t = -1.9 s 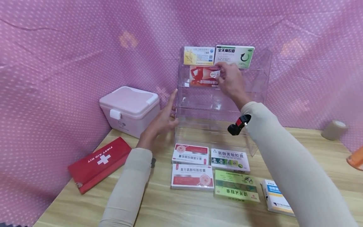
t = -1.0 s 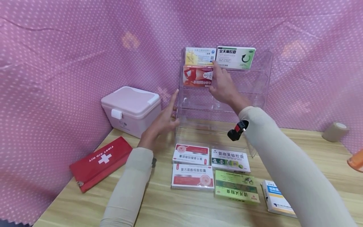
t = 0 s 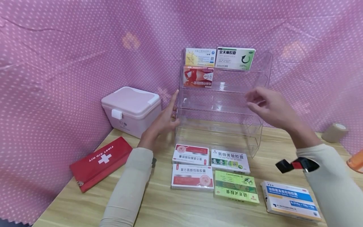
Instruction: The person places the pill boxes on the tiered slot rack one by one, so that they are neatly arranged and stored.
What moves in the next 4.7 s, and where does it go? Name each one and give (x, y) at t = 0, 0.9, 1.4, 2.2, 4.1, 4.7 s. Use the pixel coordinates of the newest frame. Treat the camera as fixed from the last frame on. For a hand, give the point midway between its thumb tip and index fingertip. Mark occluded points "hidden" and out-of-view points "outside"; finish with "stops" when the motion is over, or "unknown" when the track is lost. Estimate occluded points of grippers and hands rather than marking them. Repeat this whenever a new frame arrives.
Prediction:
blue and white pill box: (290, 201) (290, 201) (288, 196) (284, 187) (278, 183) (276, 174)
right hand: (242, 103) (281, 189) (272, 185) (283, 183) (283, 177) (280, 165)

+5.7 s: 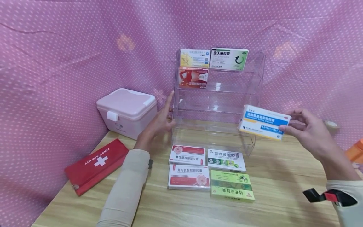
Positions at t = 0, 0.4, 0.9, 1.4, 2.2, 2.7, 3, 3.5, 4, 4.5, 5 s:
blue and white pill box: (265, 123) (252, 88) (240, 65) (236, 67) (225, 78) stops
right hand: (277, 123) (266, 88) (253, 61) (247, 62) (238, 73) (242, 78) (244, 97) (254, 133) (257, 145) (246, 159) (237, 164)

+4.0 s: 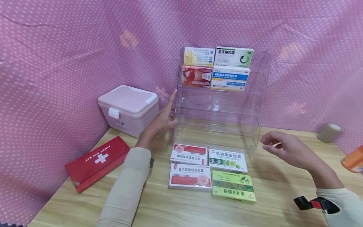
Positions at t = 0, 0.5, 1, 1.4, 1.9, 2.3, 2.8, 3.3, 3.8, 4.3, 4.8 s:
white pill box with green picture strip: (228, 161) (228, 161) (227, 161) (231, 162) (232, 163) (233, 165) (233, 165) (233, 165) (233, 165) (229, 161) (230, 143)
right hand: (260, 146) (248, 160) (239, 165) (243, 167) (243, 164) (244, 167) (244, 166) (244, 167) (244, 166) (241, 156) (244, 139)

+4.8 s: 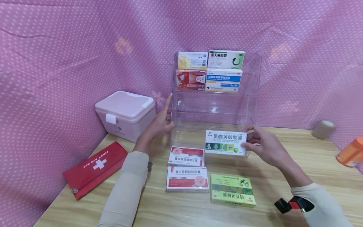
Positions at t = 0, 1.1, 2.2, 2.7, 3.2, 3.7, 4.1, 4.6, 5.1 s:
white pill box with green picture strip: (226, 143) (220, 97) (194, 100) stops
right hand: (239, 139) (233, 94) (207, 96) (206, 96) (218, 106) (237, 131) (242, 153) (247, 176) (241, 183)

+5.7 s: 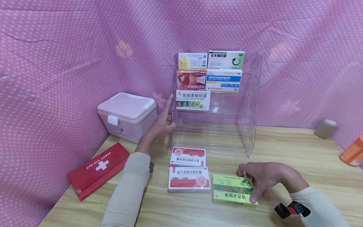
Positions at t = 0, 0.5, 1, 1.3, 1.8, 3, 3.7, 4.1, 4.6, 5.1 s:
lime green pill box: (234, 190) (234, 189) (235, 190) (233, 183) (228, 178) (243, 112) (235, 91) (229, 99) stops
right hand: (243, 189) (242, 189) (242, 188) (239, 179) (238, 167) (257, 112) (248, 86) (242, 94) (239, 98) (238, 107)

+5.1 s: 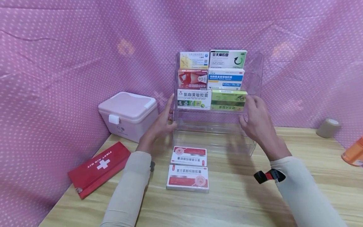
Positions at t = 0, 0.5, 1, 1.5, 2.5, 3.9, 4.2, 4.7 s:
red and white pill box: (188, 177) (188, 177) (188, 177) (188, 178) (199, 181) (199, 183) (200, 182) (201, 169)
right hand: (240, 107) (222, 142) (203, 170) (199, 173) (208, 177) (209, 182) (209, 178) (210, 158)

